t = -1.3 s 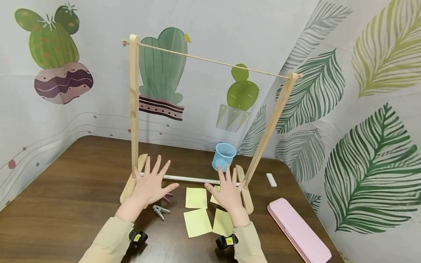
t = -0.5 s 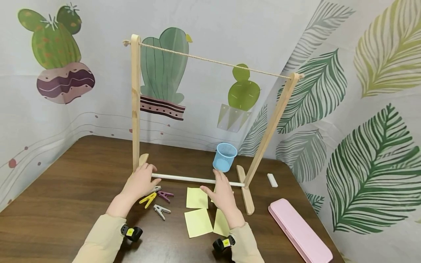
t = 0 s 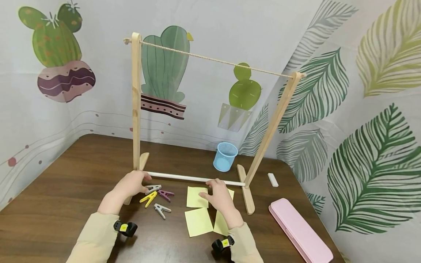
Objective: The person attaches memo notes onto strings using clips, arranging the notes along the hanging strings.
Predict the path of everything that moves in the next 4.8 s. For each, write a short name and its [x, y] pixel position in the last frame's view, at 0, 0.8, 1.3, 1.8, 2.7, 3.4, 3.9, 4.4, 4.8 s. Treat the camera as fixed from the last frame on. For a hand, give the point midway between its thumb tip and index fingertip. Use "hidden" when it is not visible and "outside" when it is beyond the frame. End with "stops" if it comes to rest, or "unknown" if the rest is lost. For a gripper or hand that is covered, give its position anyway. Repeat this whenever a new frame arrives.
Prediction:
gray clothespin: [154, 188] [154, 188] [154, 188] [153, 186] [159, 177] [158, 173] [156, 169] [151, 153] [149, 135]
yellow memo note: [197, 197] [197, 197] [197, 197] [196, 197] [198, 193] [196, 191] [193, 187] [188, 173] [181, 155]
left hand: [149, 186] [149, 189] [150, 190] [150, 188] [157, 175] [158, 167] [157, 162] [152, 148] [151, 131]
right hand: [203, 189] [203, 196] [201, 197] [201, 197] [205, 191] [201, 192] [198, 190] [193, 177] [185, 157]

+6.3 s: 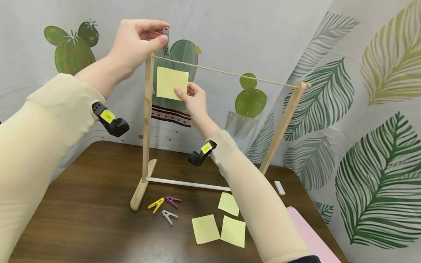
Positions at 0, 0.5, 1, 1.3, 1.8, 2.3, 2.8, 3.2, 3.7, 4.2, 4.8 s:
gray clothespin: [166, 41] [172, 45] [169, 50] [169, 53] stops
left hand: [168, 33] [176, 31] [173, 35] [174, 38] [175, 43] [172, 43] [171, 44] [168, 41] [163, 79] [167, 126] [176, 165]
right hand: [176, 86] [173, 80] [173, 79] [174, 79] [175, 79] [175, 80] [176, 84] [180, 90] [188, 104] [198, 132] [210, 165]

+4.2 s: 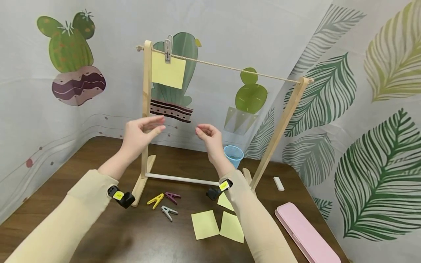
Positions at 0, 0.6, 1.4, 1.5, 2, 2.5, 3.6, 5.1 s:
left hand: [165, 122] [174, 161] [179, 182] [179, 185] [178, 194] [176, 198] [177, 201] [179, 202]
right hand: [197, 128] [209, 161] [222, 181] [223, 183] [230, 194] [236, 199] [234, 201] [230, 201]

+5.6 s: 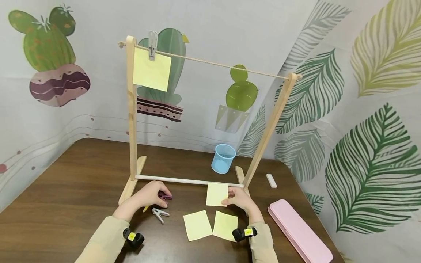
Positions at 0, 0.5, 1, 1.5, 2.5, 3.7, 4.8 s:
purple clothespin: [164, 196] [166, 193] [168, 181] [172, 153] [197, 77] [191, 45] [190, 55]
yellow memo note: [217, 194] [217, 193] [211, 176] [202, 152] [190, 100] [189, 78] [190, 77]
left hand: [170, 203] [172, 198] [175, 184] [180, 158] [206, 79] [197, 34] [194, 44]
right hand: [222, 200] [221, 199] [214, 182] [206, 156] [195, 104] [194, 85] [194, 83]

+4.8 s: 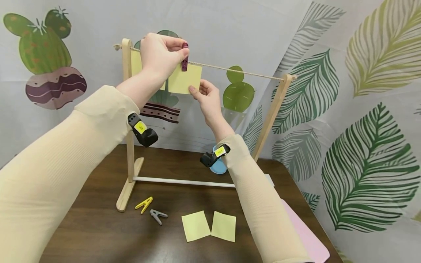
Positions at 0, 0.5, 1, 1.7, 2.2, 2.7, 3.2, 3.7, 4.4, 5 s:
left hand: [188, 46] [187, 48] [186, 46] [181, 35] [181, 69] [172, 109] [157, 144] [153, 167] [154, 195] [146, 207]
right hand: [190, 84] [190, 84] [190, 85] [191, 90] [195, 108] [198, 138] [199, 162] [198, 179] [191, 201] [191, 216]

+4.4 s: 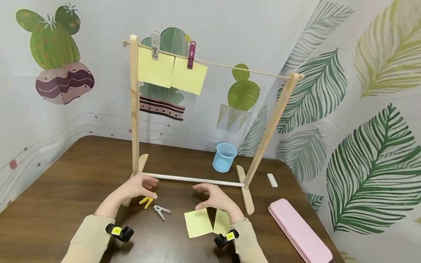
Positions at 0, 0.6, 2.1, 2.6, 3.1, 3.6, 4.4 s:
yellow clothespin: [147, 201] [150, 197] [154, 192] [154, 191] [153, 192] [157, 190] [160, 183]
yellow memo note: [198, 223] [198, 222] [193, 211] [193, 209] [195, 208] stops
left hand: [158, 191] [150, 203] [151, 196] [150, 196] [149, 197] [153, 193] [160, 179]
right hand: [194, 198] [194, 213] [194, 207] [194, 208] [196, 206] [199, 205] [199, 202]

